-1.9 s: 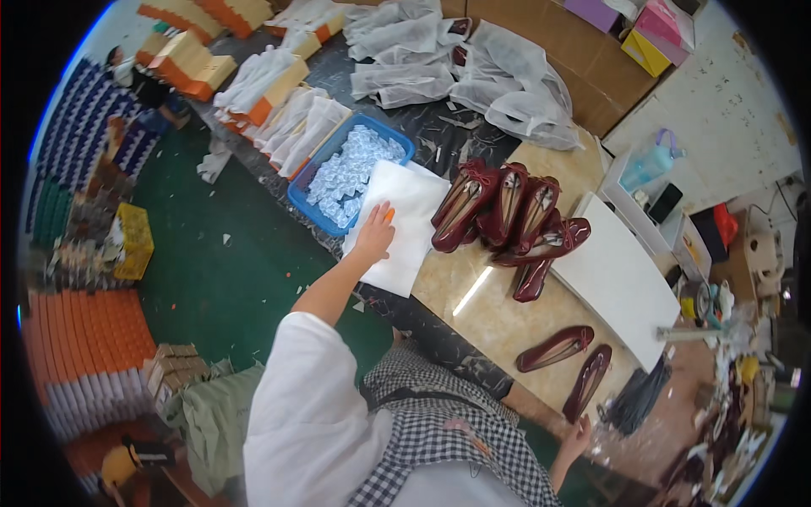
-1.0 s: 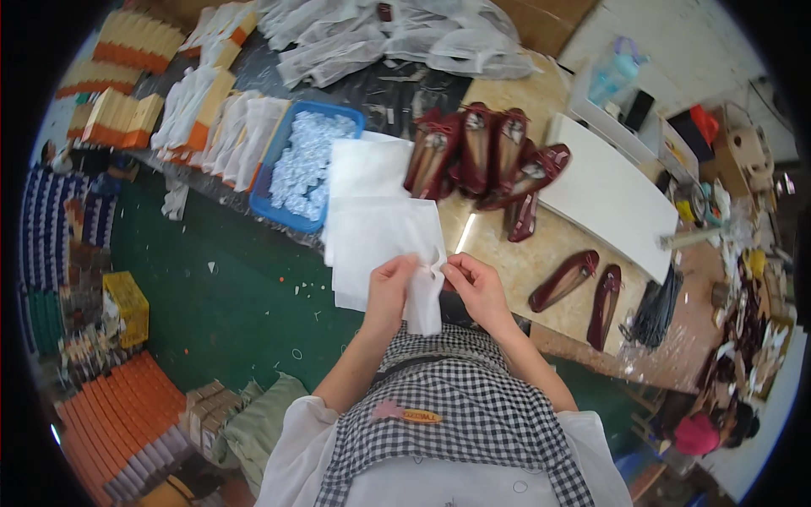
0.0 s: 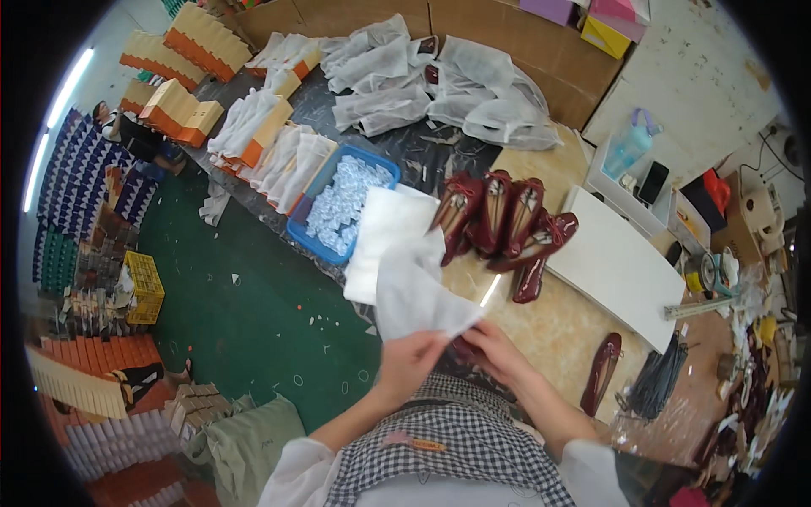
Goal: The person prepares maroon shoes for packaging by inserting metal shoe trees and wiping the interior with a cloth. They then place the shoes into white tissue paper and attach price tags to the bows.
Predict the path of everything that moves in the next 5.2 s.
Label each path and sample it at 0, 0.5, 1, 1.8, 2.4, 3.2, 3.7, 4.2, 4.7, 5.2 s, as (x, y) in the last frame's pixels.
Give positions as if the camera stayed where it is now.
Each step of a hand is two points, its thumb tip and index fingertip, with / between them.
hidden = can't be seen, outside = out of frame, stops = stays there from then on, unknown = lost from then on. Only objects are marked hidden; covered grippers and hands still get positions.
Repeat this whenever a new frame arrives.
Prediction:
maroon shoe: (493, 209) (493, 209) (493, 209) (493, 209) (493, 209) (491, 207) (343, 60) hidden hidden hidden
white tissue bag: hidden (351, 260) (373, 218) (366, 43) (372, 68) (372, 68) hidden hidden hidden hidden
white tissue bag: hidden hidden hidden (387, 241) (387, 241) (343, 210) (351, 57) hidden hidden hidden
white tissue bag: hidden hidden hidden hidden hidden hidden hidden (399, 253) (399, 249) (381, 284)
left hand: (436, 337)/(437, 332) (345, 224)/(350, 224) (392, 210)/(400, 208) (367, 211)/(368, 188) (385, 220)/(383, 216) (381, 204)/(382, 206) (372, 274)/(376, 254) (384, 312)/(392, 301) (390, 301)/(394, 293) (391, 277)/(398, 277)
right hand: (457, 329)/(448, 313) (388, 267)/(396, 263) (512, 242)/(529, 224) (367, 102)/(363, 92) (456, 291)/(453, 284) (494, 239)/(506, 219) (364, 160)/(368, 143) (452, 307)/(449, 299) (426, 335)/(427, 326) (416, 265)/(417, 263)

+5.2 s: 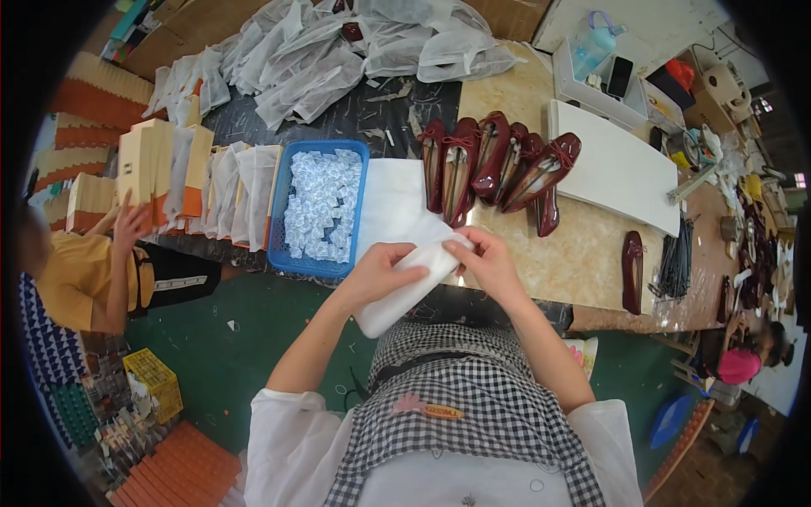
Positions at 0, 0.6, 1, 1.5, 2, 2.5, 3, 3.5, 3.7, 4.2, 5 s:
maroon shoe: (459, 170) (459, 170) (459, 170) (459, 170) (430, 270) hidden hidden hidden hidden hidden hidden
maroon shoe: (542, 171) (542, 171) (542, 171) (542, 171) (542, 171) (542, 171) (543, 170) (471, 124) hidden hidden hidden
white tissue bag: (408, 276) (374, 260) (382, 258) (387, 247) (381, 249) (315, 3) stops
white tissue bag: hidden hidden hidden hidden hidden (328, 233) (395, 232) (451, 125) (439, 35) (439, 35) hidden
white tissue bag: hidden hidden hidden hidden hidden hidden hidden (387, 189) (402, 222) (411, 211) (423, 88)
left hand: (426, 271)/(428, 265) (361, 251)/(375, 270) (372, 241)/(378, 257) (363, 236)/(355, 245) (380, 234)/(373, 242) (318, 225)/(331, 237) (397, 235)/(393, 234) (420, 233)/(410, 251) (396, 221)/(395, 237) (425, 185)/(416, 190) (365, 199)/(365, 207)
right hand: (448, 247)/(444, 242) (381, 263)/(384, 265) (393, 255)/(399, 255) (431, 228)/(444, 207) (477, 289)/(466, 258) (359, 235)/(362, 235) (516, 202)/(550, 193) (450, 213)/(439, 203) (427, 240)/(424, 235) (535, 249)/(536, 221) (465, 203)/(473, 181)

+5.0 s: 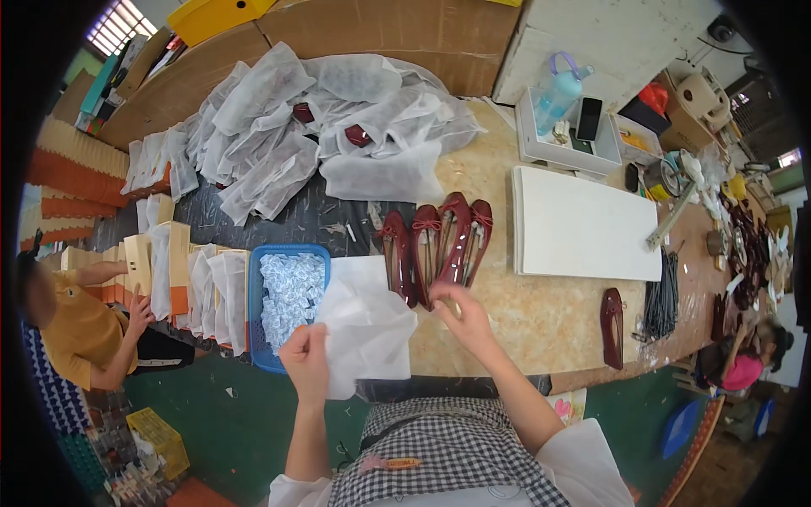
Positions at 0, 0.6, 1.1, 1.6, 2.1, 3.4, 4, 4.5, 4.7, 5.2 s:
maroon shoe: (452, 240) (444, 358) hidden hidden hidden hidden hidden hidden hidden hidden
maroon shoe: (475, 241) (475, 241) (475, 241) (440, 339) hidden hidden hidden hidden hidden hidden
maroon shoe: (398, 257) (398, 257) (398, 257) (398, 257) (398, 257) (398, 257) (393, 371) (317, 366) hidden hidden
white tissue bag: (364, 330) (362, 309) (368, 104) (368, 104) hidden hidden hidden hidden hidden hidden
white tissue bag: hidden hidden (367, 332) (361, 306) (358, 86) hidden hidden hidden hidden hidden
white tissue bag: hidden hidden hidden hidden (359, 329) (353, 105) stops
white tissue bag: hidden hidden hidden hidden hidden (323, 320) (341, 347) (332, 324) (226, 172) (261, 95)
left hand: (326, 326)/(328, 331) (394, 326)/(389, 329) (345, 329)/(348, 335) (371, 304)/(366, 310) (340, 324)/(339, 342) (318, 323)/(319, 326) (347, 338)/(354, 329) (378, 420)/(379, 416) (299, 365)/(293, 354) (376, 330)/(357, 319)
right hand: (427, 308)/(435, 284) (490, 368)/(478, 344) (423, 321)/(422, 314) (484, 364)/(469, 329) (398, 326)/(398, 324) (399, 302)/(409, 278) (441, 393)/(427, 372) (354, 377)/(343, 365) (218, 304)/(209, 283) (561, 369)/(560, 358)

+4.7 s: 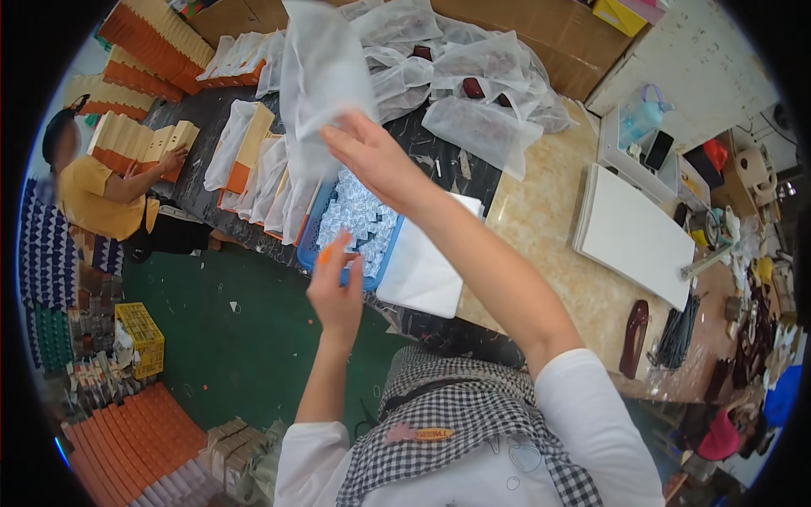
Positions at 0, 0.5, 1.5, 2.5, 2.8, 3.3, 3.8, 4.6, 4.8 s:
maroon shoe: (635, 338) (635, 338) (593, 328) (520, 313) (501, 316) (510, 306) hidden hidden hidden
white tissue bag: (324, 82) (381, 27) hidden hidden hidden hidden hidden hidden hidden
white tissue bag: hidden (427, 252) (427, 252) (431, 250) (417, 276) (467, 234) (411, 2) hidden hidden
light blue water bottle with purple strap: (640, 118) (640, 118) (640, 118) (640, 118) (640, 118) (640, 118) (640, 118) (610, 107) (620, 113)
left hand: (360, 264)/(359, 249) (423, 271)/(406, 257) (387, 255)/(384, 249) (444, 230)/(442, 230) (466, 276)/(469, 268) (497, 297)/(497, 292) (428, 260)/(430, 248) (605, 115)/(584, 93) (612, 114)/(592, 93)
right hand: (324, 157)/(313, 143) (583, 355)/(583, 346) (560, 359)/(576, 343) (529, 353)/(526, 328) (534, 359)/(530, 332) (522, 337)/(514, 318) (443, 271)/(430, 237) (631, 348)/(631, 339) (633, 345)/(632, 336)

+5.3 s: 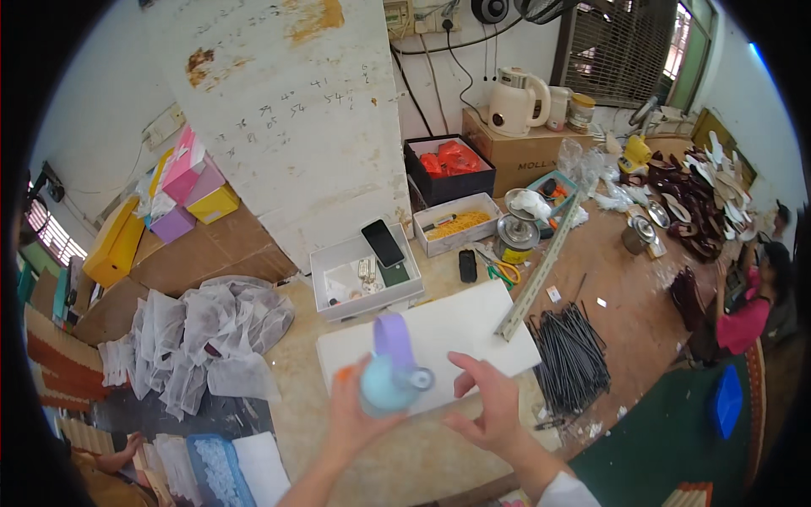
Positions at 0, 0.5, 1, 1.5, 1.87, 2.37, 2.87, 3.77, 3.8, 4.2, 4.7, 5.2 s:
light blue water bottle with purple strap: (390, 380) outside outside outside outside outside outside outside outside outside (310, 272) (323, 259)
left hand: (401, 410)/(366, 359) outside outside outside outside outside outside outside/(486, 475) outside/(482, 472) (488, 499)/(466, 452) (343, 287)/(306, 267) (332, 265)/(306, 257)
right hand: (434, 404)/(444, 373) outside unknown

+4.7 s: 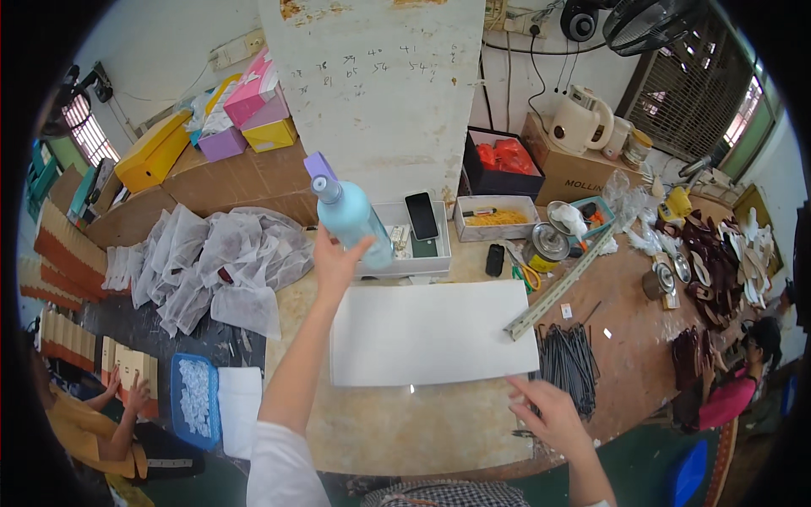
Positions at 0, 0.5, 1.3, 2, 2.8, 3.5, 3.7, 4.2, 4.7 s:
bunch of orange and white price tags: hidden hidden hidden hidden hidden (656, 302) (656, 302) (656, 305) (679, 322)
left hand: (375, 243)/(344, 215) (363, 223)/(339, 209) (455, 432)/(446, 434) (489, 430)/(479, 431) (581, 435)/(572, 443) (544, 459)/(537, 468) (548, 457)/(542, 466) (554, 447)/(547, 455) (661, 355)/(653, 346)
right hand: (514, 411)/(514, 379) (516, 465)/(518, 455) (563, 481)/(559, 477) (560, 494)/(558, 489) (678, 385)/(677, 379) (663, 296)/(660, 283) (657, 296)/(654, 280) (661, 306)/(661, 297) (684, 325)/(683, 310)

